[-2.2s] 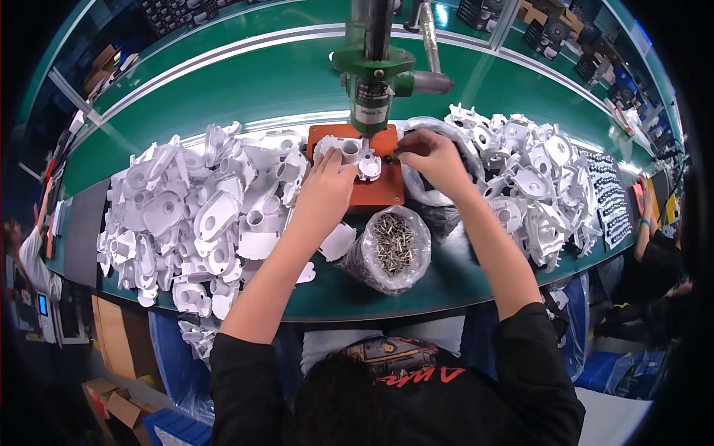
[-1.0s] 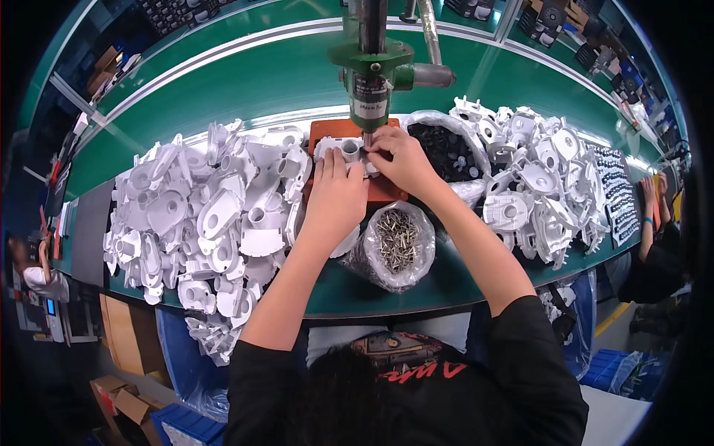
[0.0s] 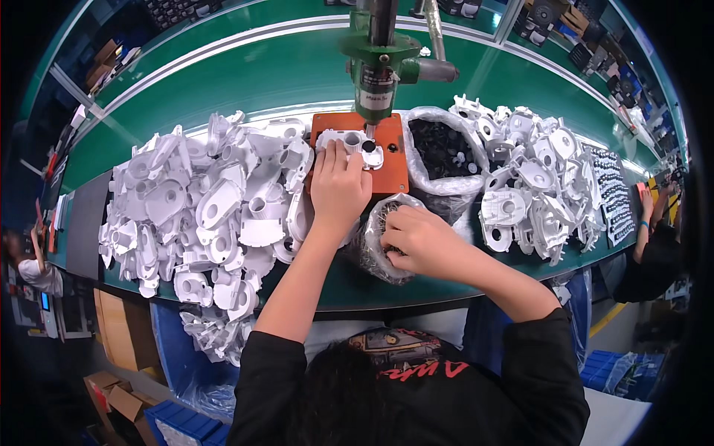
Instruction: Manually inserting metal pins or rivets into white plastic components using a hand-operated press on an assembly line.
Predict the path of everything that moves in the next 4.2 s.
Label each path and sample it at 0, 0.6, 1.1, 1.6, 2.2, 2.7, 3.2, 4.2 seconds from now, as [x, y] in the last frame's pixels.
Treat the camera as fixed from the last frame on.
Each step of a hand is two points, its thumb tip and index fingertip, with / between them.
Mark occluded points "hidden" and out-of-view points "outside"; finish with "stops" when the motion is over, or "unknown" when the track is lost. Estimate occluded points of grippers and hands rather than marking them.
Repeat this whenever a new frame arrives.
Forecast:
white plastic housing: [349, 149] [343, 150] [315, 152] [309, 152] [301, 139] [297, 135] [324, 129] [364, 142]
press lever with red knob: [435, 30] [435, 30] [435, 30] [435, 30] [435, 30] [459, 18] [477, 127] [432, 15]
small metal pin: hidden hidden [391, 152] [375, 140] [370, 137] [370, 137] hidden hidden
left hand: [355, 166]/[351, 157] [356, 166]/[352, 159] [358, 166]/[353, 158] [363, 168]/[355, 158] [366, 167]/[356, 159] [358, 172]/[350, 165] [360, 170]/[352, 164] [354, 153]/[350, 125]
right hand: [393, 253]/[394, 247] [394, 251]/[394, 244] [397, 164]/[400, 165] [380, 139]/[383, 141] [396, 98]/[399, 101] outside [477, 256]/[512, 234] outside/[446, 7]

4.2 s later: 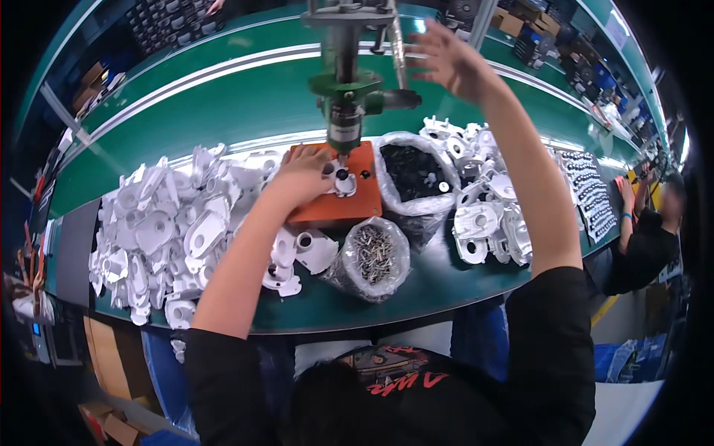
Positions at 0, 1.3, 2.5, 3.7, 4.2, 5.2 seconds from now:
white plastic housing: [331, 175] [305, 95] stops
white plastic housing half with tube: hidden [278, 185] [371, 252] [331, 166] [329, 168] [325, 172]
white plastic housing cover: hidden [472, 138] [389, 247] [338, 170] [339, 173] [328, 178]
small black plastic cap: hidden hidden hidden hidden [427, 173] [345, 168]
left hand: [330, 180]/[326, 154] [268, 193]/[279, 175] [362, 228]/[375, 226] [326, 184]/[327, 177] [330, 187]/[328, 179] [337, 192]/[332, 182]
right hand: [434, 23]/[413, 34] [487, 129]/[481, 120] [381, 257]/[382, 197] [428, 180]/[429, 171] [423, 173]/[426, 164] [349, 175]/[347, 167]

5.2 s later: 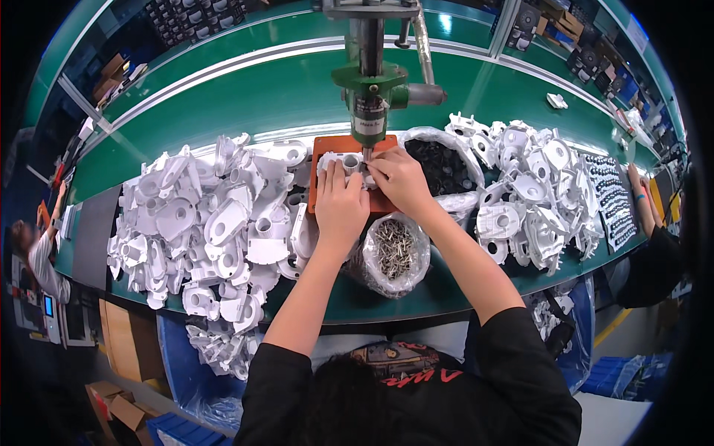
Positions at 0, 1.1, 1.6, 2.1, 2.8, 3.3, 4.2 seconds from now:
small metal pin: hidden hidden hidden hidden [393, 195] [374, 158] [372, 159]
right hand: [371, 170]/[369, 162] [380, 182]/[380, 169] [389, 253]/[391, 245] [384, 254]/[385, 244] [395, 200]/[396, 197] [376, 161]/[377, 161] [372, 160]/[372, 156]

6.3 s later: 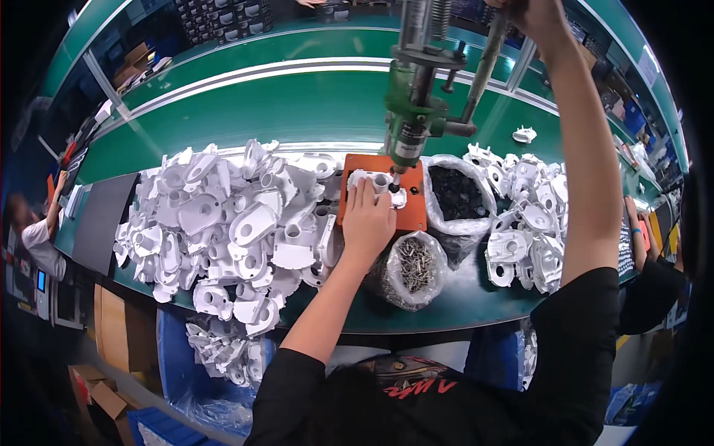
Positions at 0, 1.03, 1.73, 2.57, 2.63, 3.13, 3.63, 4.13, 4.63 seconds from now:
press lever with red knob: [488, 61] [480, 198] [463, 74] stops
white plastic housing half with tube: [377, 186] [392, 178] [405, 180] [331, 95] [325, 95] [368, 110] stops
white plastic housing cover: [383, 192] [397, 183] [409, 186] [334, 99] [327, 98] [368, 115] stops
white plastic housing half with tube: hidden hidden hidden hidden hidden [325, 143] [392, 275] [411, 295] [415, 294]
white plastic housing cover: hidden hidden hidden [473, 164] [474, 163] [471, 146] [418, 271] [417, 303] [422, 300]
left hand: [382, 208]/[377, 196] [387, 208]/[384, 196] [378, 195]/[367, 174] [321, 129]/[316, 110] [317, 131]/[315, 115] [321, 147]/[316, 136] [386, 259]/[392, 250] [406, 295]/[399, 282] [411, 293]/[404, 283]
right hand: outside [423, 307]/[434, 295] [464, 117]/[461, 104] [462, 152]/[479, 145] [462, 152]/[479, 144] [457, 151]/[477, 130] [405, 319]/[428, 262] [402, 333]/[416, 287] [407, 329]/[427, 284]

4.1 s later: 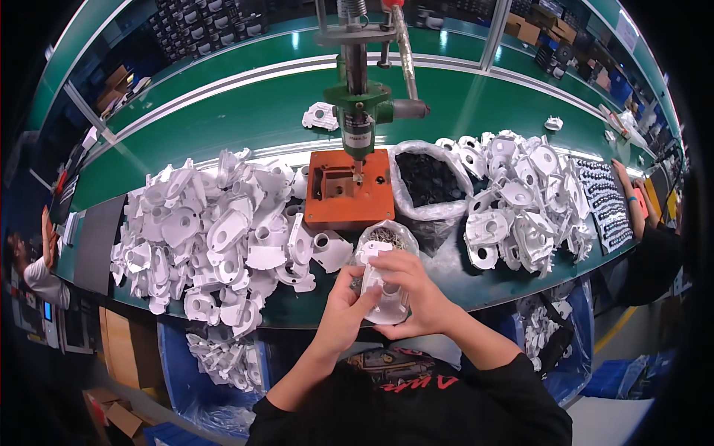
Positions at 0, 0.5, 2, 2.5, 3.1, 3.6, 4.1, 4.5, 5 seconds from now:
white plastic housing half with tube: [380, 285] [384, 283] [339, 184] [350, 175] [344, 181] stops
white plastic housing cover: [388, 292] [392, 290] [348, 188] [359, 180] [351, 186] stops
small black plastic cap: hidden hidden hidden [431, 199] [381, 178] [363, 176] stops
left hand: [375, 285]/[370, 272] [381, 283]/[375, 273] [337, 202]/[339, 193] [350, 192]/[347, 184] [353, 197]/[347, 187] stops
right hand: [377, 324]/[380, 276] [382, 320]/[390, 272] [424, 206]/[427, 195] [431, 206]/[431, 197] [384, 182]/[385, 173] [363, 171]/[365, 165] [379, 171]/[382, 161] [391, 243]/[391, 236] [377, 244]/[376, 237]

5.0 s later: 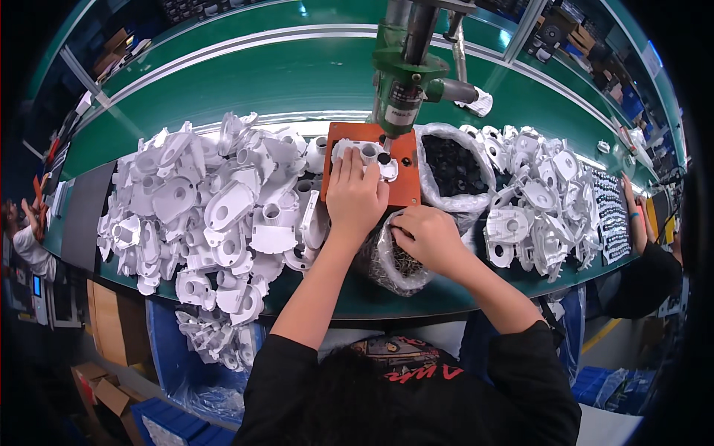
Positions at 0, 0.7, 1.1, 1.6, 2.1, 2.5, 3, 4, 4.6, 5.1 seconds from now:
press lever with red knob: [459, 52] [459, 52] [459, 52] [459, 52] [459, 52] [459, 52] [454, 44] [502, 162] [475, 52] hidden
small metal pin: hidden [398, 226] [405, 164] [389, 152] [389, 151] [383, 150] [383, 150] hidden hidden hidden
left hand: [375, 178]/[369, 166] [376, 178]/[370, 166] [377, 178]/[371, 165] [378, 178]/[372, 165] [379, 178]/[373, 166] [384, 178]/[377, 163] [373, 181]/[365, 172] [370, 178]/[365, 165] [374, 180]/[367, 168] [356, 176]/[351, 170]
right hand: [397, 232]/[395, 224] [398, 230]/[397, 222] [409, 164]/[409, 166] [393, 151]/[394, 155] [387, 153]/[395, 153] [468, 50]/[458, 51] outside [456, 256]/[456, 240] [521, 169]/[502, 140] [430, 422]/[452, 420]

